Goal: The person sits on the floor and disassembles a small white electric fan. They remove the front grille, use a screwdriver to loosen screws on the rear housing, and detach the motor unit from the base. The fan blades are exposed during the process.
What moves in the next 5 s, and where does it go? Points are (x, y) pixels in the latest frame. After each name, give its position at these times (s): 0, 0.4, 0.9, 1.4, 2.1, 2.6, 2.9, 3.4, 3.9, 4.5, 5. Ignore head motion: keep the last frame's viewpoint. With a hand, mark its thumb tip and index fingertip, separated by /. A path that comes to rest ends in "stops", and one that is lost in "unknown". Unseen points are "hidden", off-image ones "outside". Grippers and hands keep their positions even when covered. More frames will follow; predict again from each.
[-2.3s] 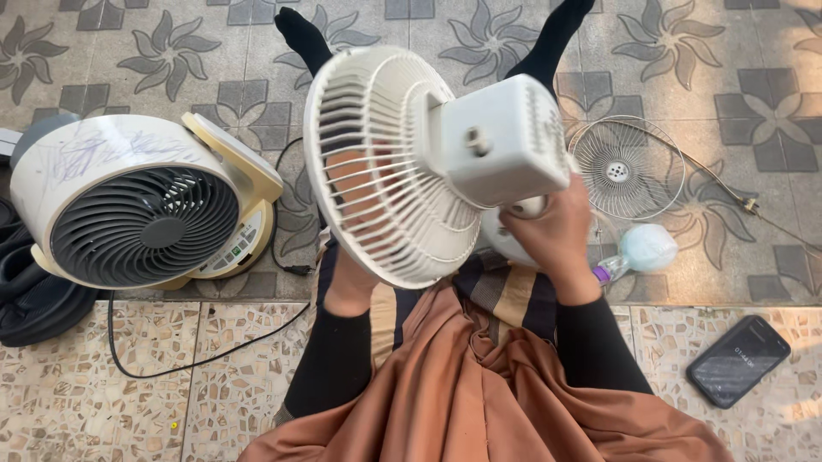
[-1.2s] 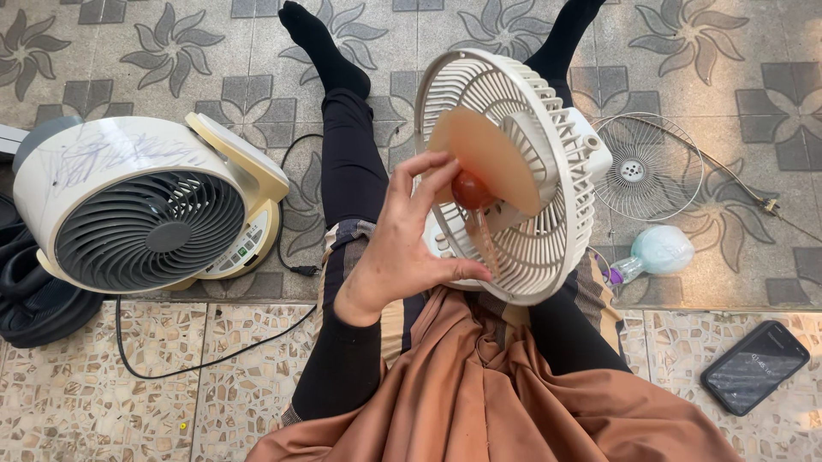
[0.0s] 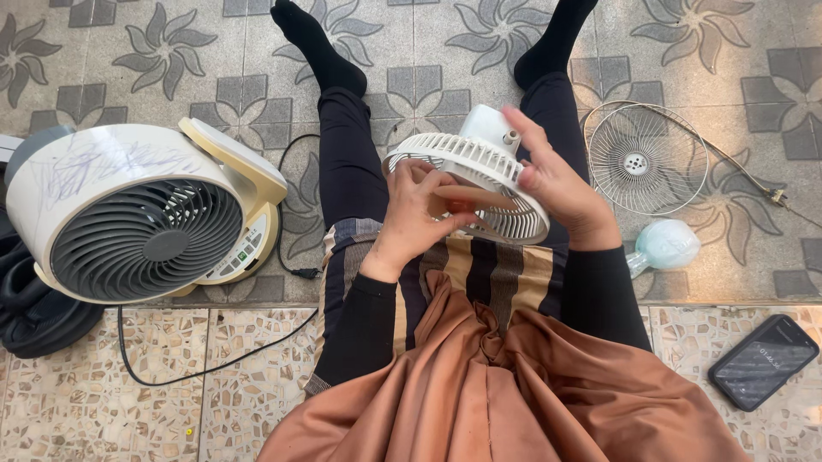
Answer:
small white electric fan: (473, 180) (464, 171) (452, 166) (445, 167) (444, 166) (443, 167) (439, 174) (441, 173) (421, 185) (383, 206) (371, 230)
left hand: (471, 218)/(454, 184) (456, 207)/(431, 171) (464, 195)/(424, 176) (443, 182)/(430, 187) (454, 195)/(394, 131) (447, 194)/(374, 138) (440, 197)/(382, 136) (442, 202)/(371, 156) (406, 226)/(378, 185) (350, 245)/(316, 203) (244, 243)/(219, 221)
right hand: (538, 174)/(510, 116) (481, 125)/(493, 95) (463, 114)/(490, 109) (461, 112)/(478, 112) (457, 111)/(473, 113) (461, 111)/(477, 114) (458, 121)/(468, 120) (459, 118)/(470, 118) (473, 148)/(462, 137) (410, 201)/(408, 158) (393, 228)/(371, 182)

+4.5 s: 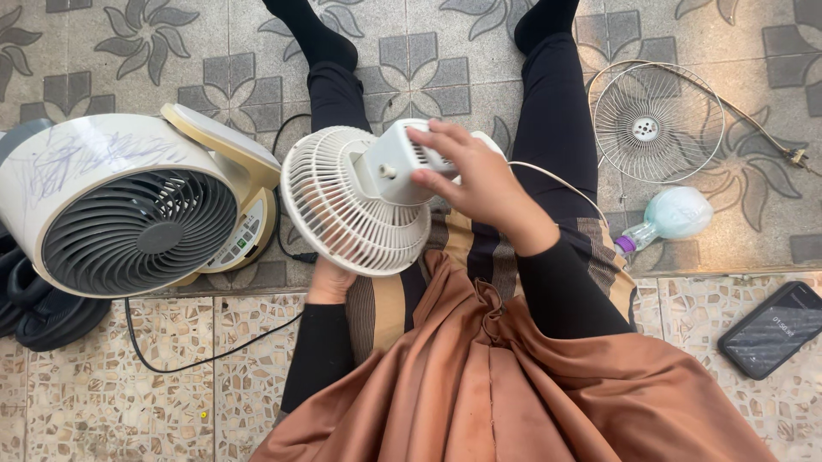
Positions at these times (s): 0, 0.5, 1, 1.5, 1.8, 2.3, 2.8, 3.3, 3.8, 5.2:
small white electric fan: (385, 186) (374, 211) (378, 205) (376, 202) (379, 198) (383, 198) stops
screwdriver with dark handle: hidden hidden hidden hidden hidden (592, 172) (604, 178) (643, 192) (614, 190) (628, 196)
left hand: (354, 227)/(317, 186) (246, 230)/(219, 208) (393, 216)/(351, 152) (388, 215)/(344, 152) (390, 214)/(344, 151) (391, 208)/(347, 147) (402, 214)/(360, 152) (402, 212)/(359, 150) (401, 212)/(356, 150) (405, 211)/(349, 141)
right hand: (413, 179)/(408, 133) (397, 209)/(371, 161) (430, 205)/(396, 163) (535, 163)/(527, 148) (610, 185)/(607, 186) (585, 168)/(589, 183) (598, 174)/(599, 178) (629, 197)/(633, 200) (617, 201)/(620, 204) (615, 204)/(627, 211)

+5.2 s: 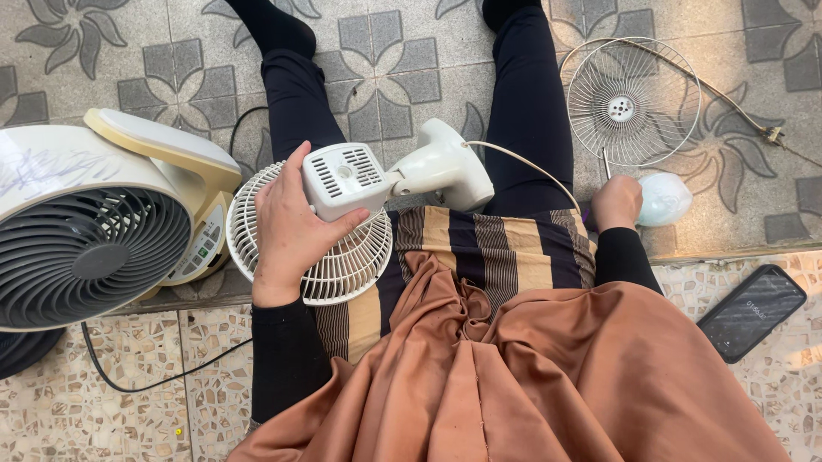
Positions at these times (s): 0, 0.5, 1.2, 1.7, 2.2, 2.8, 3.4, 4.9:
small white electric fan: (349, 199) (352, 216) (355, 257) (357, 242) (364, 242) (363, 240) (363, 239) (368, 234)
screwdriver with dark handle: (609, 177) (602, 182) (491, 298) (475, 276) (474, 271) (471, 268) (465, 267) (464, 264)
left hand: (370, 216)/(304, 143) (383, 232)/(315, 159) (385, 275)/(337, 211) (376, 259)/(341, 190) (373, 253)/(369, 177) (384, 252)/(365, 172) (382, 265)/(309, 198) (410, 203)/(398, 187)
right hand: (596, 186)/(608, 193) (564, 167)/(566, 165) (445, 297)/(446, 296) (432, 269)/(433, 267) stops

